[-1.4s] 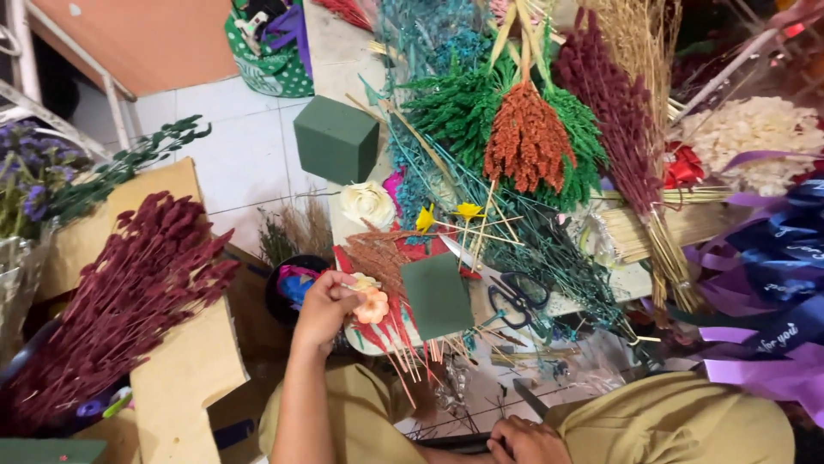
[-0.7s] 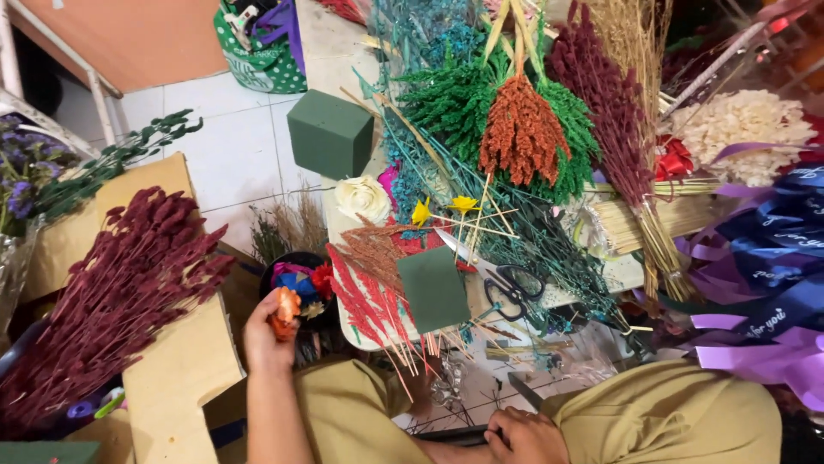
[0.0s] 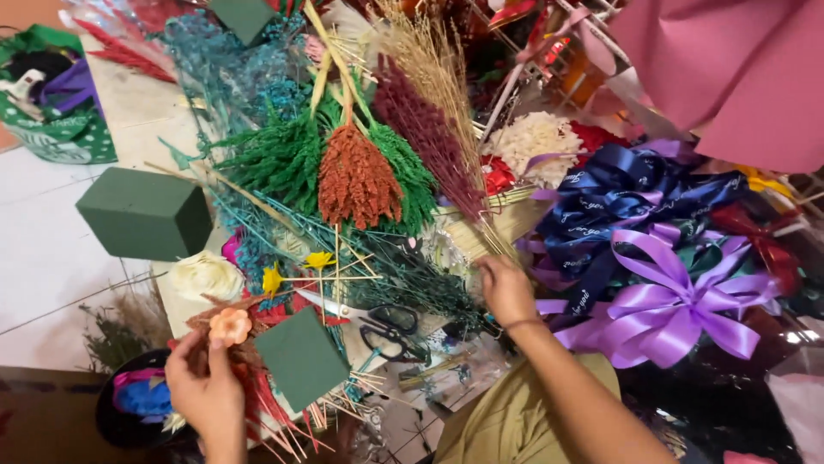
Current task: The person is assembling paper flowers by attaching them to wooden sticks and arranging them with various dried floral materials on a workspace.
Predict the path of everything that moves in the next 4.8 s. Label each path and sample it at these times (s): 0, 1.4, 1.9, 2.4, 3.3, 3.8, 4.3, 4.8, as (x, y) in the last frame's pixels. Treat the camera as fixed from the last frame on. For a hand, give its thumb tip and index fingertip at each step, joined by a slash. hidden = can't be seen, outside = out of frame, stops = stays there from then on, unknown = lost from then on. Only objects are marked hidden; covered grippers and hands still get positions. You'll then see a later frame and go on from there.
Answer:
dark-handled scissors: (368, 327) (368, 327) (368, 327) (401, 324) (412, 382) (412, 378) (397, 364) (406, 366)
thin wooden stick: hidden (316, 350) (266, 343) (328, 333) (384, 314) (380, 318) (369, 324) (368, 351)
left hand: (213, 340)/(196, 334) (349, 415)/(365, 380) (294, 396)/(303, 367) (336, 386)/(343, 354) (380, 382)/(378, 348) (373, 388)/(376, 347) (363, 394)/(365, 350) (364, 377)/(362, 346)

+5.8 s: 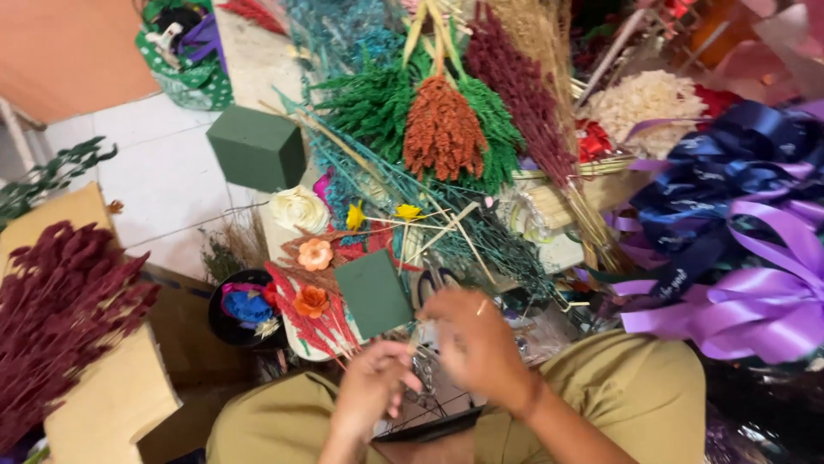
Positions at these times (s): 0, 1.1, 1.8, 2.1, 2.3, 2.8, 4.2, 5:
orange paper flower: (310, 302) (310, 302) (312, 319) (404, 356) (417, 377) (405, 340) (388, 390) (388, 390)
thin wooden stick: (421, 351) (432, 415) (455, 390) (445, 346) (466, 361) (480, 364) (440, 416) (442, 416)
left hand: (403, 364)/(415, 360) (403, 416)/(409, 417) (323, 331)/(314, 310) (385, 362)/(392, 354) (394, 375)/(406, 377) (402, 353)/(404, 342) (401, 389)/(423, 384) (402, 389)/(421, 381)
right hand: (445, 330)/(425, 308) (457, 415)/(444, 406) (454, 395)/(442, 396) (421, 366)/(420, 346) (439, 366)/(444, 372) (448, 367)/(448, 362) (506, 433)/(444, 394) (515, 430)/(447, 394)

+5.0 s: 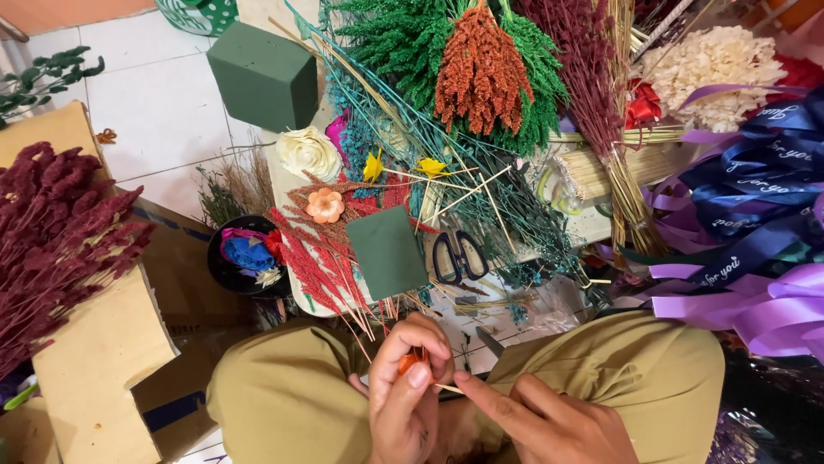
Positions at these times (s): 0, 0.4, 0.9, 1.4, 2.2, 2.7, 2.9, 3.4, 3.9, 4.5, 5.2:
orange paper flower: (409, 366) (408, 362) (419, 367) (439, 371) (455, 422) (439, 412) (463, 405) (517, 388) (510, 396) (434, 210) (401, 128)
thin wooden stick: (457, 391) (458, 386) (519, 401) (466, 383) (573, 427) (553, 420) (561, 436) hidden hidden (482, 212) (457, 133)
left hand: (425, 366)/(444, 357) (423, 364)/(442, 356) (423, 367)/(461, 355) (429, 357)/(480, 356) (451, 372)/(527, 338) (403, 358)/(490, 325) (451, 419)/(525, 360) (435, 397)/(463, 310) (491, 401)/(494, 387) (341, 275)/(341, 263) (321, 215)/(312, 221)
right hand: (534, 411)/(466, 370) (536, 411)/(467, 367) (540, 399)/(470, 357) (532, 416)/(471, 369) (513, 419)/(492, 414) (498, 416)/(478, 408) (496, 428)/(481, 425) (518, 385)/(507, 384) (499, 392)/(485, 390) (460, 216)/(452, 207) (516, 237)/(519, 230)

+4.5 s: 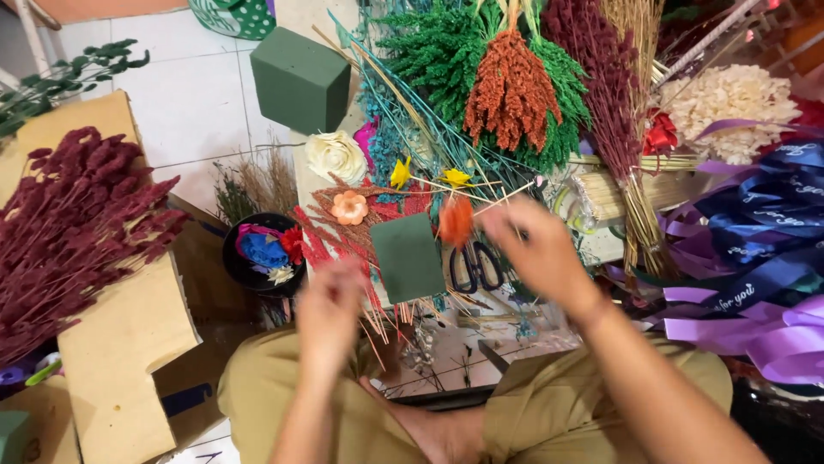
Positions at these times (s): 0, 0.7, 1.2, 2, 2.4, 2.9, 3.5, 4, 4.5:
peach paper flower: (349, 206) (349, 215) (341, 310) (449, 345) hidden hidden hidden hidden hidden
orange paper flower: (455, 220) (428, 140) stops
dark-handled scissors: (471, 256) (471, 256) (471, 256) (471, 256) (471, 256) (471, 256) (486, 279) (494, 400) (492, 388)
thin wooden stick: (502, 226) (481, 148) stops
thin wooden stick: (501, 200) (501, 200) (501, 200) (517, 320) (503, 341) (481, 349) (423, 410) (469, 365) (476, 358)
left hand: (361, 278)/(361, 266) (341, 219)/(331, 224) (327, 293)/(326, 297) (452, 312)/(468, 304) (468, 295)/(472, 297) (458, 312)/(456, 313) (431, 374)/(436, 368) (468, 349)/(470, 342) (482, 355)/(484, 353)
right hand: (485, 227)/(477, 218) (530, 252)/(533, 246) (476, 225)/(469, 226) (506, 295)/(495, 296) (485, 320)/(477, 319) (476, 316)/(471, 319) (479, 280)/(488, 300) (479, 437)/(491, 417) (479, 418)/(503, 406)

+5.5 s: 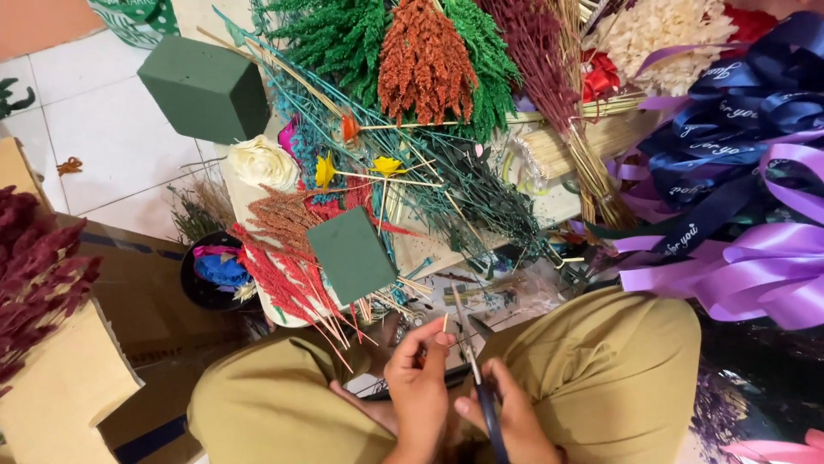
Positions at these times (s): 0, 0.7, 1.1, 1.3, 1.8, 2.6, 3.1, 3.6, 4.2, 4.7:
peach paper flower: hidden hidden (425, 362) (424, 363) (425, 363) hidden hidden (427, 369) (400, 394) (397, 393)
dark-handled scissors: (478, 379) (468, 376) (469, 377) (468, 378) (477, 375) (471, 371) (480, 381) (473, 381) (458, 280) (429, 262)
thin wooden stick: (443, 330) (448, 336) (447, 339) (446, 340) (449, 333) (450, 348) (456, 341) (452, 350) (410, 401) (411, 398)
left hand: (440, 336)/(444, 321) (450, 340)/(450, 331) (447, 342)/(448, 333) (447, 343)/(448, 335) (453, 340)/(448, 326) (452, 351)/(447, 334) (455, 350)/(452, 334) (453, 351)/(447, 333) (403, 359)/(403, 324) (406, 354)/(410, 332)
right hand: (457, 401)/(477, 382) (454, 404)/(480, 394) (456, 398)/(486, 396) (462, 396)/(489, 399) (458, 401)/(489, 380) (462, 390)/(490, 379) (470, 387)/(497, 394) (459, 403)/(488, 387) (458, 292)/(480, 291) (423, 385)/(432, 359)

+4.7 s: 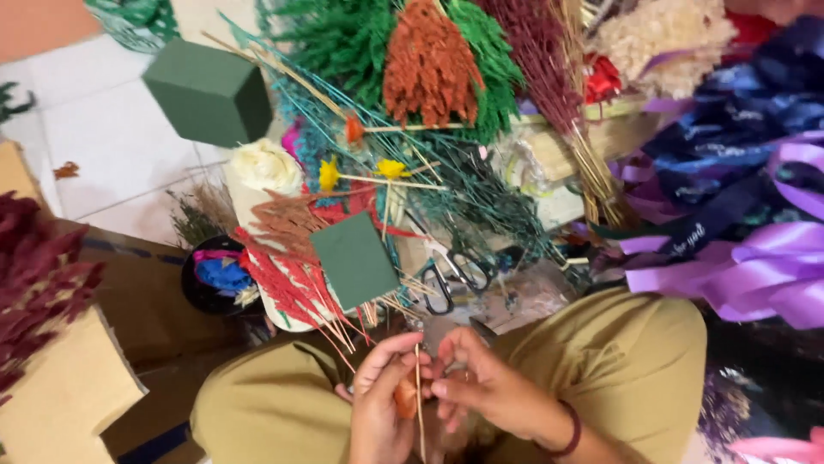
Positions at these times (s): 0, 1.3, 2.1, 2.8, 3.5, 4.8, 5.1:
peach paper flower: (406, 397) (382, 412) (390, 417) (411, 411) hidden (417, 413) (452, 440)
thin wooden stick: (420, 402) (443, 419) (446, 427) (457, 423) (460, 409) (514, 407) (536, 422)
left hand: (414, 357)/(418, 336) (371, 392)/(400, 373) (382, 402)/(419, 379) (411, 403)/(471, 372) (417, 395)/(474, 369) (370, 344)/(445, 308) (433, 398)/(494, 346)
right hand: (432, 389)/(440, 362) (513, 416)/(459, 403) (543, 431)/(466, 400) (554, 435)/(481, 403) (502, 431)/(461, 405) (477, 422)/(471, 415) (486, 430)/(490, 439)

